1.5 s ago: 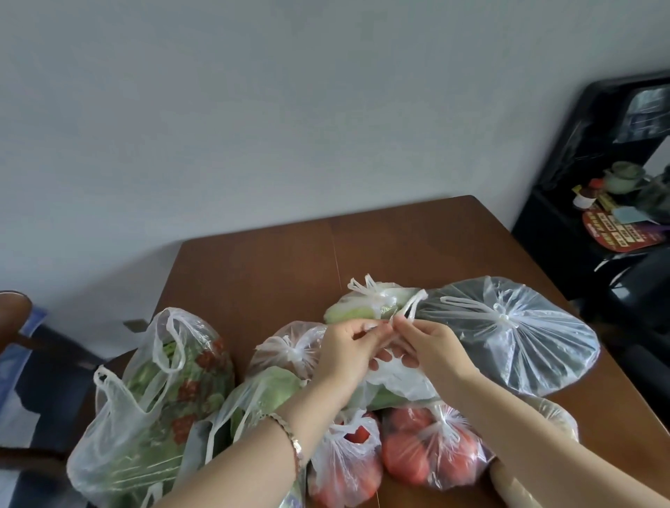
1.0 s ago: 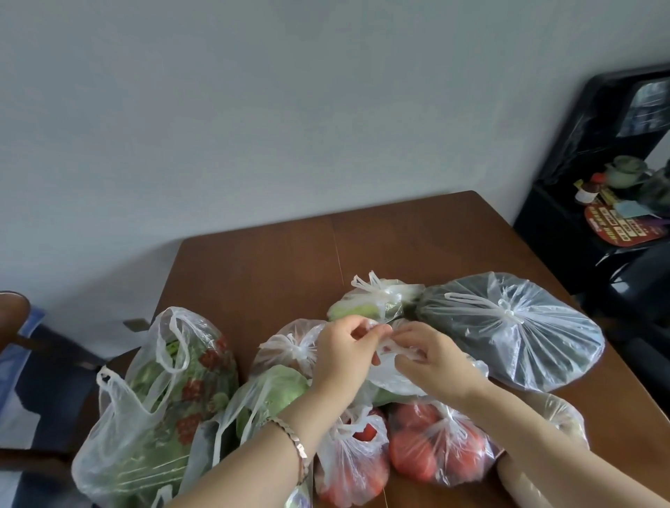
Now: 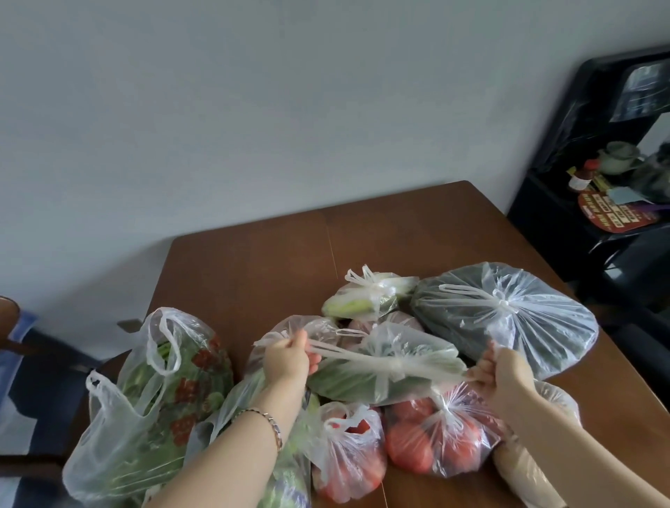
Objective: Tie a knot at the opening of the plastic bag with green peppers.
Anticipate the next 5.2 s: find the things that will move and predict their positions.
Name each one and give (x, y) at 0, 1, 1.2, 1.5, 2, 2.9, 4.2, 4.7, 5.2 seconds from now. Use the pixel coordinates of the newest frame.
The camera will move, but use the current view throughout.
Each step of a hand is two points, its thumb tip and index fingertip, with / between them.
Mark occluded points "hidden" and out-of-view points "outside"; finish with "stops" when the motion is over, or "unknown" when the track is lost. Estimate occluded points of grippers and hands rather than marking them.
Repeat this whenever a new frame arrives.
clear plastic bag of green peppers: (385, 369) (401, 384) (391, 393) (392, 389) (394, 402) (395, 416) (399, 417) (398, 409) (396, 394)
left hand: (303, 329)/(312, 342) (396, 327)/(405, 348) (354, 302)/(376, 310) (367, 298)/(386, 315) (394, 333)/(394, 353) (402, 362)/(406, 368) (402, 363)/(401, 365) (397, 354)/(398, 362) (393, 341)/(398, 345)
right hand: (488, 348)/(493, 352) (391, 361)/(383, 370) (414, 361)/(416, 383) (389, 344)/(396, 371) (381, 363)/(398, 391) (398, 350)/(397, 368) (411, 384)/(407, 375) (402, 378)/(412, 380) (391, 388)/(398, 354)

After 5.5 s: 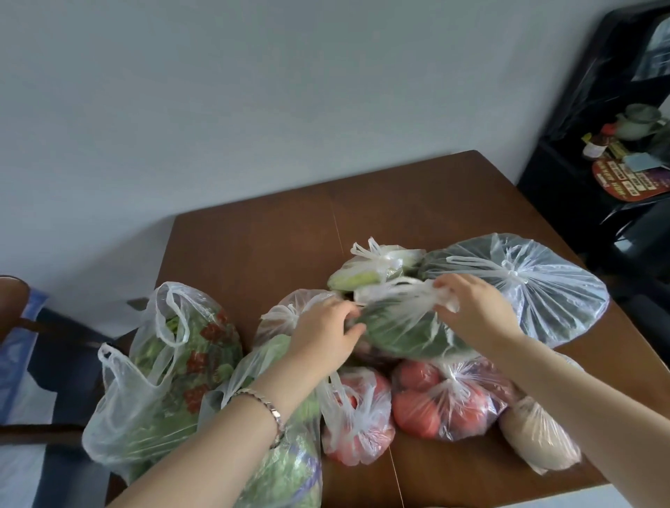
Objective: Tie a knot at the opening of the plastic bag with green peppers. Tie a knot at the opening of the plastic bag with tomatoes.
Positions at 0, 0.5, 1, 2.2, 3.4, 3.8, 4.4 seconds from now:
clear plastic bag of green peppers: (414, 323) (442, 322) stops
small plastic bag of tomatoes: (357, 419) (345, 435) (338, 403) (344, 415) (346, 414) (347, 408) (350, 405)
left hand: (367, 318)/(357, 312) (319, 409)/(304, 394) (283, 324)/(284, 351) (367, 357)/(362, 356) (357, 370)/(356, 371) (339, 370)/(334, 379) (285, 417)/(304, 398)
right hand: (436, 303)/(435, 282) (348, 406)/(346, 403) (388, 333)/(387, 364) (362, 365)/(359, 383) (362, 363)/(363, 373) (386, 345)/(378, 360) (436, 358)/(440, 362)

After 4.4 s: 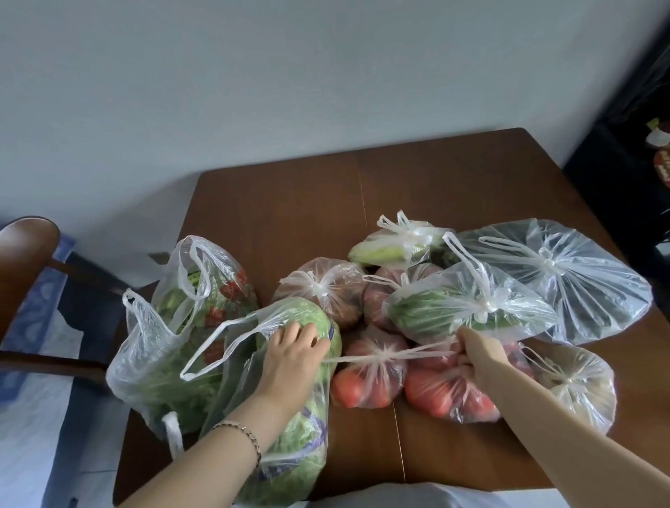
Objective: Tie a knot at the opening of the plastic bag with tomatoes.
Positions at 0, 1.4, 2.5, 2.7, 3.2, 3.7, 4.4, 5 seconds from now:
left hand: (298, 377)/(319, 362) (380, 330)/(384, 335) (376, 334)/(369, 332) (377, 343)/(379, 344) (384, 345)/(375, 348) (369, 348)/(371, 352) (368, 351)/(366, 369) (372, 353)/(376, 363)
right hand: (456, 340)/(461, 344) (379, 351)/(371, 345) (378, 338)/(374, 354) (379, 337)/(374, 347) (377, 339)/(382, 344) (377, 357)/(369, 345) (373, 363)/(367, 358) (381, 375)/(381, 370)

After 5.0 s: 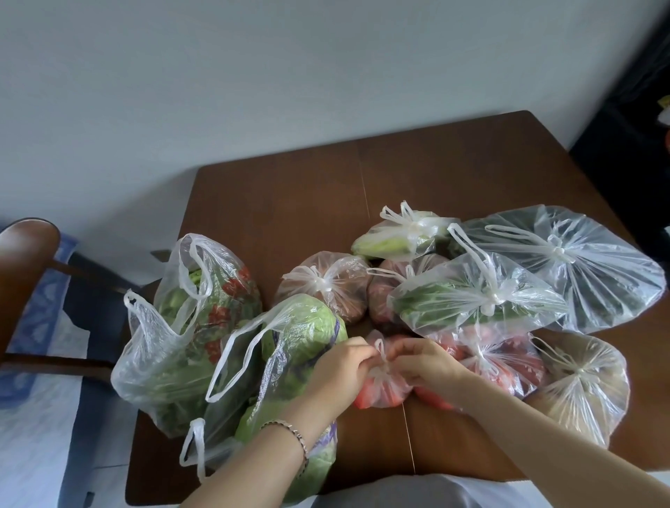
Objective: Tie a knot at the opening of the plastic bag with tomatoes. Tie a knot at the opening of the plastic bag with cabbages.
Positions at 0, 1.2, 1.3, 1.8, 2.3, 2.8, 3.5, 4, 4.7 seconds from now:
plastic bag of two cabbages: (290, 390) (290, 390) (290, 390) (281, 431) (244, 412) (224, 412) (248, 379) (251, 375) (265, 386)
left hand: (378, 349)/(383, 358) (359, 349)/(365, 350) (362, 327)/(361, 332) (257, 432)/(234, 389) (205, 405)/(222, 406) (189, 320)/(150, 346) (191, 306)/(192, 319) (213, 286)/(220, 311) (267, 325)/(252, 312)
right hand: (388, 370)/(388, 365) (401, 366)/(404, 379) (396, 348)/(393, 355) (267, 351)/(254, 336) (256, 257)/(234, 274) (231, 288)/(239, 316) (278, 276)/(253, 288) (285, 272)/(270, 280) (263, 317)/(249, 321)

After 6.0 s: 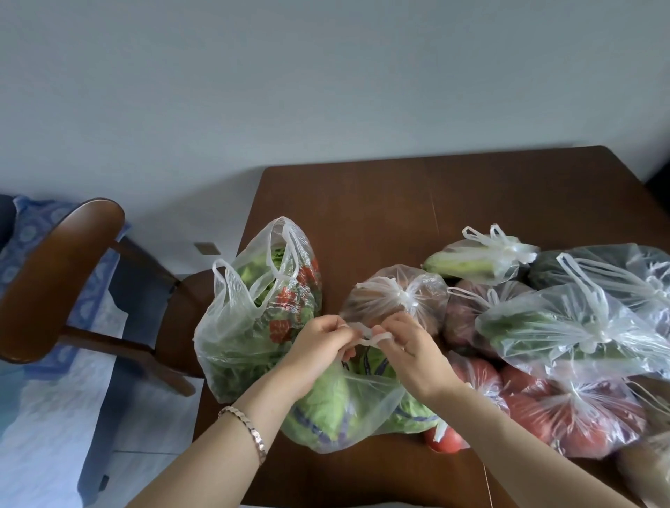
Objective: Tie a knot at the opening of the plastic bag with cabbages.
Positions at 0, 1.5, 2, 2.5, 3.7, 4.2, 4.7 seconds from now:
left hand: (361, 328)/(348, 342) (344, 341)/(346, 353) (350, 318)/(362, 316) (382, 360)/(380, 342) (368, 327)/(369, 327) (368, 344)/(372, 339) (360, 353)/(364, 350)
right hand: (370, 332)/(369, 351) (368, 422)/(356, 390) (376, 353)/(358, 356) (386, 324)/(378, 315) (358, 349)/(360, 369) (361, 348)/(351, 363) (355, 349)/(353, 363)

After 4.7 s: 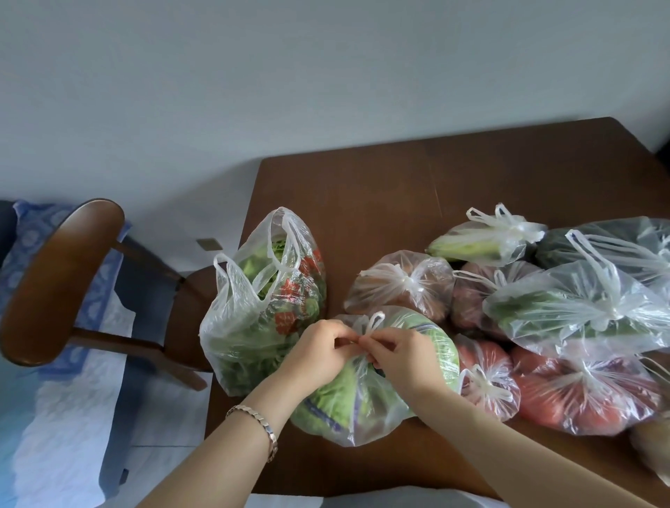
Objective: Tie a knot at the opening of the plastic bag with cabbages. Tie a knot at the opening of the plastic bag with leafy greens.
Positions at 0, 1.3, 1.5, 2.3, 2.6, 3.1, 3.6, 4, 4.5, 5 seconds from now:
plastic bag of two cabbages: (374, 379) (373, 380) (373, 379) (369, 382) (368, 387) (371, 381) (370, 382) (371, 384) (373, 359) (373, 359)
red-printed plastic bag of leafy greens: (264, 304) (264, 304) (264, 304) (264, 304) (264, 304) (264, 304) (264, 304) (264, 304) (268, 308) (234, 299)
left hand: (367, 341)/(371, 338) (372, 341)/(370, 354) (368, 341)/(363, 357) (360, 332)/(361, 334) (366, 346)/(369, 347) (367, 342)/(370, 353) (365, 347)/(367, 349) (348, 335)/(357, 337) (265, 270)/(214, 275) (221, 219)/(236, 212)
right hand: (362, 337)/(361, 351) (369, 350)/(364, 332) (368, 348)/(360, 336) (365, 335)/(373, 327) (374, 367)/(374, 358) (365, 353)/(365, 357) (371, 372)/(382, 379) (374, 371)/(386, 381) (325, 279)/(292, 239) (259, 186)/(243, 199)

